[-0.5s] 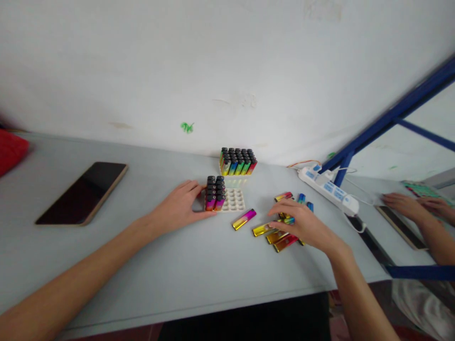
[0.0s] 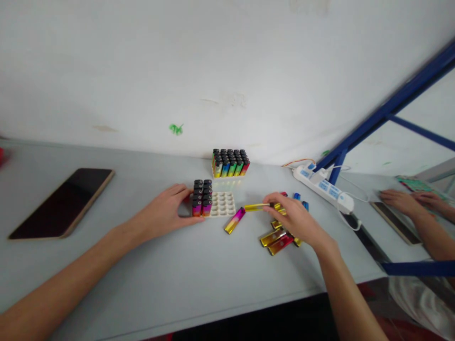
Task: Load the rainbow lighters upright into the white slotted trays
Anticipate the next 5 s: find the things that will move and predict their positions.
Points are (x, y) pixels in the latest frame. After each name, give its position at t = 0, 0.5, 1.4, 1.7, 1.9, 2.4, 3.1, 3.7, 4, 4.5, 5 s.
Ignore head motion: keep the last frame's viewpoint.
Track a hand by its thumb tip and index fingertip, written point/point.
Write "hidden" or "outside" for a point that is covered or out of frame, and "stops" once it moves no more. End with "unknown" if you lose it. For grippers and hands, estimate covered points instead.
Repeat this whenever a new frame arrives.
silver-gold lighter: (257, 207) (266, 173) (249, 185) (247, 188) (242, 185) (225, 194) (221, 194) stops
magenta-gold lighter: (235, 220) (235, 220) (235, 220) (235, 220) (235, 220) (235, 220) (240, 227) (258, 193) (252, 176) (251, 185) (242, 193)
right hand: (264, 208)/(263, 207) (264, 161)/(257, 170) (235, 182)/(246, 197) (235, 187)/(244, 199) (233, 183)/(239, 195) (221, 195)/(226, 201) (246, 223)/(245, 212) (258, 193)/(258, 190) (246, 173)/(245, 176) (237, 179)/(246, 194) (234, 188)/(238, 199)

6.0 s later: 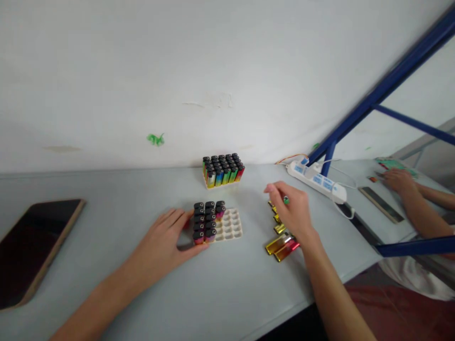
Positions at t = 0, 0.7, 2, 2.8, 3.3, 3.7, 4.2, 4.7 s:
green-gold lighter: (306, 235) (304, 234) (284, 184) (262, 199) (238, 211) (228, 211) stops
blue-gold lighter: (304, 208) (304, 208) (304, 208) (304, 208) (304, 208) (304, 208) (304, 200) (262, 181)
left hand: (206, 242)/(197, 223) (203, 241)/(193, 226) (221, 221)/(208, 208) (221, 226)/(207, 213) (219, 229)/(205, 219) (219, 228)/(205, 218) (217, 231)/(201, 220) (215, 227)/(199, 219)
right hand: (265, 187)/(263, 198) (306, 226)/(305, 214) (268, 178)/(274, 194) (249, 190)/(254, 201) (230, 212)/(235, 215) (260, 199)/(263, 211) (301, 200)/(300, 197) (251, 174)/(252, 188)

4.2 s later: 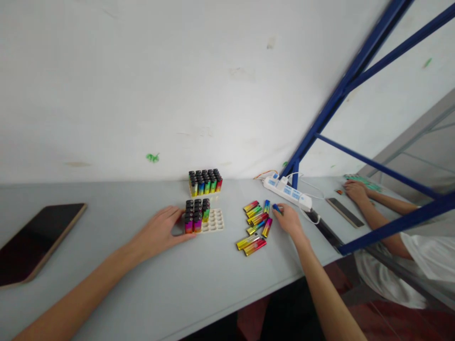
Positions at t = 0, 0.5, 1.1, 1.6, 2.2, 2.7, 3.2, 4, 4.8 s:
blue-gold lighter: (277, 209) (234, 189) (223, 198) (212, 213) (201, 218) stops
blue-gold lighter: (267, 207) (267, 207) (267, 207) (267, 207) (267, 207) (263, 197) (260, 187) hidden (221, 205)
right hand: (275, 210)/(275, 207) (225, 183)/(228, 196) (218, 195)/(217, 205) (204, 214)/(212, 222) (193, 226)/(206, 224) (247, 191)/(248, 197) (252, 188)/(255, 194) unknown

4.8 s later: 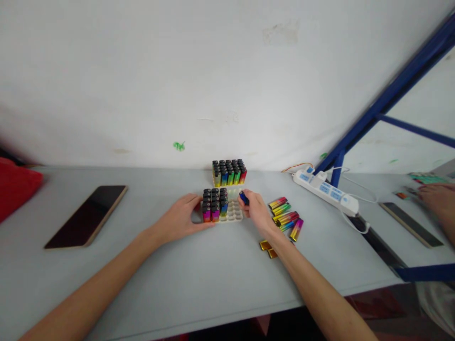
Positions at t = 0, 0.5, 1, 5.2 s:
blue-gold lighter: (245, 199) (239, 199) (228, 212) (221, 219)
right hand: (241, 184)/(244, 206) (235, 197)/(238, 201) (225, 214)/(228, 216) (295, 223)/(296, 214)

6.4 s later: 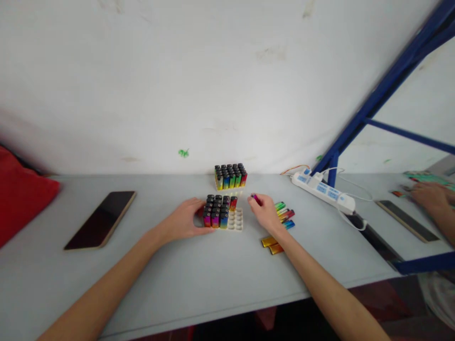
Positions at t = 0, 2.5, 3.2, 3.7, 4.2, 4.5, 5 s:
magenta-gold lighter: (257, 200) (231, 205) (231, 205) (231, 205) hidden hidden hidden
red-gold lighter: hidden (288, 198) (252, 197) (242, 206) (234, 209) stops
right hand: (245, 196)/(254, 208) (283, 190)/(281, 192) (245, 194)/(251, 208) (238, 200)/(245, 210) (231, 212)/(234, 215) (248, 198)/(254, 209) (270, 199)/(272, 197)

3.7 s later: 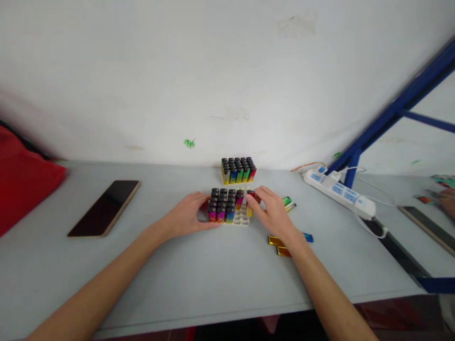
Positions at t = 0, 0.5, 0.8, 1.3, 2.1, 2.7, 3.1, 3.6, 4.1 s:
red-gold lighter: (251, 203) (242, 205) (239, 205) (239, 205) (239, 205) (239, 205) hidden hidden hidden
green-gold lighter: (287, 202) (287, 202) (284, 201) (281, 201) (268, 195) (248, 202) (243, 211) (238, 210) (238, 210)
right hand: (247, 195)/(253, 207) (238, 208)/(242, 210) (257, 193)/(263, 205) (279, 195)/(282, 194) (256, 188)/(266, 205) (243, 200)/(249, 211) (236, 210)/(243, 215) (268, 191)/(270, 206) (283, 249)/(278, 225)

